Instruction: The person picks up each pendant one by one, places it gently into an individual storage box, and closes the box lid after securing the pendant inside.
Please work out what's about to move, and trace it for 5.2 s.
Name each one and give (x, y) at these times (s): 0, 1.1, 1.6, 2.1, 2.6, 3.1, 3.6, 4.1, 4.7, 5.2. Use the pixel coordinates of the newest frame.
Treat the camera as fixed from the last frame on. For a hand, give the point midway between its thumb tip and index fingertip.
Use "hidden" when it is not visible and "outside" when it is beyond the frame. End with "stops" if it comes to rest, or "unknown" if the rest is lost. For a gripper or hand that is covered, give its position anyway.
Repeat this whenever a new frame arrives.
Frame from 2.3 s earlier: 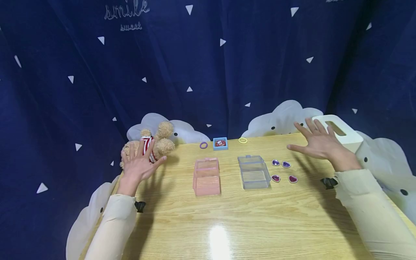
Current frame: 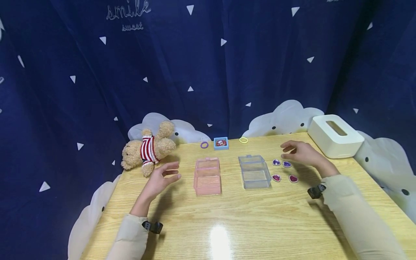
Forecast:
purple heart pendant: (276, 162) (276, 162) (276, 162) (275, 162) (276, 161) (274, 158) (265, 157) (255, 157) (236, 163) (221, 171)
left hand: (182, 169) (195, 176) (197, 178) stops
right hand: (283, 151) (277, 160) (278, 162) (278, 164) (279, 162) (277, 159) (268, 158) (258, 159) (239, 165) (224, 172)

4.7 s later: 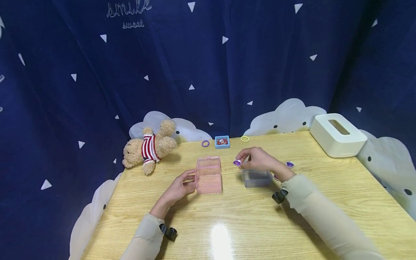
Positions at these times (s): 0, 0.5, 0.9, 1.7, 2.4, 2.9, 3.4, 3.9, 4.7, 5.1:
purple heart pendant: (237, 162) (222, 170) (216, 173) (212, 179) (212, 183) (211, 188) stops
right hand: (240, 164) (225, 171) (220, 175) (214, 180) (214, 182) (215, 179) (220, 172) (232, 163) (257, 155) (271, 152)

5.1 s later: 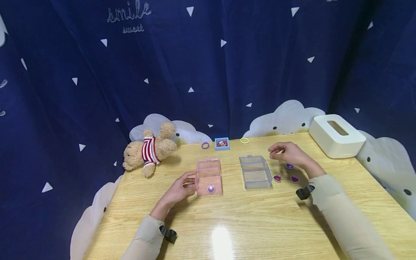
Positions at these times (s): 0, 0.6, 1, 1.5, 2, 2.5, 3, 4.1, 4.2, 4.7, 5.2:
purple heart pendant: (289, 166) (289, 166) (289, 165) (290, 165) (289, 165) (289, 165) (286, 161) (263, 157) (259, 158) (243, 161) (228, 166)
right hand: (271, 153) (286, 159) (289, 164) (289, 166) (289, 166) (289, 166) (287, 163) (264, 160) (261, 160) (244, 163) (229, 167)

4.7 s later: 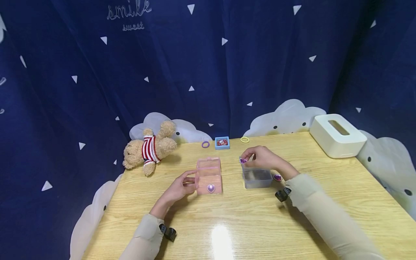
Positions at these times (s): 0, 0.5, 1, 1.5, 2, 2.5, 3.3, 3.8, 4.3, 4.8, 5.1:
purple heart pendant: (243, 160) (228, 165) (217, 173) (213, 178) stops
left hand: (199, 179) (199, 178) (199, 179) (199, 179) (199, 179) (199, 178) (199, 178) (196, 175) (197, 170) (205, 167) (213, 167)
right hand: (244, 163) (229, 167) (218, 175) (215, 181) (214, 182) (214, 181) (217, 174) (226, 167) (240, 163) (250, 161) (257, 161)

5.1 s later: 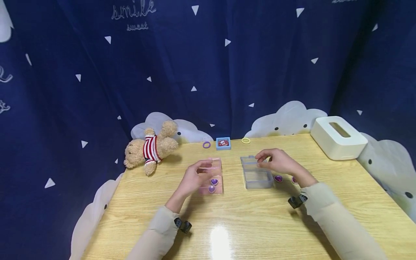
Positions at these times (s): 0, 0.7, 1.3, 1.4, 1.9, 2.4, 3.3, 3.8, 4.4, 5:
magenta heart pendant: (278, 178) (278, 178) (278, 178) (278, 178) (278, 178) (278, 178) (278, 175) (278, 167) (268, 166) (261, 175)
left hand: (214, 167) (231, 170) (245, 172) (246, 172) (250, 173) stops
right hand: (258, 161) (269, 164) (277, 169) (278, 171) (278, 176) (279, 179) (279, 176) (280, 168) (269, 167) (263, 176)

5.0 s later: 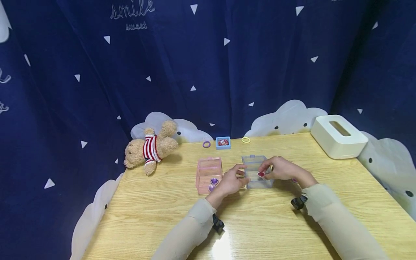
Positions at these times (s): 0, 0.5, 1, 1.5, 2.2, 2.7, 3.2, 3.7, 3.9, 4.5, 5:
magenta heart pendant: (294, 181) (294, 181) (294, 181) (294, 181) (294, 181) (294, 181) (296, 178) (296, 178) (296, 179) (296, 176) (291, 172)
right hand: (263, 175) (262, 177) (262, 177) (269, 168) (284, 165) (294, 172) (297, 178) (296, 178) (296, 179) (296, 177) (292, 172)

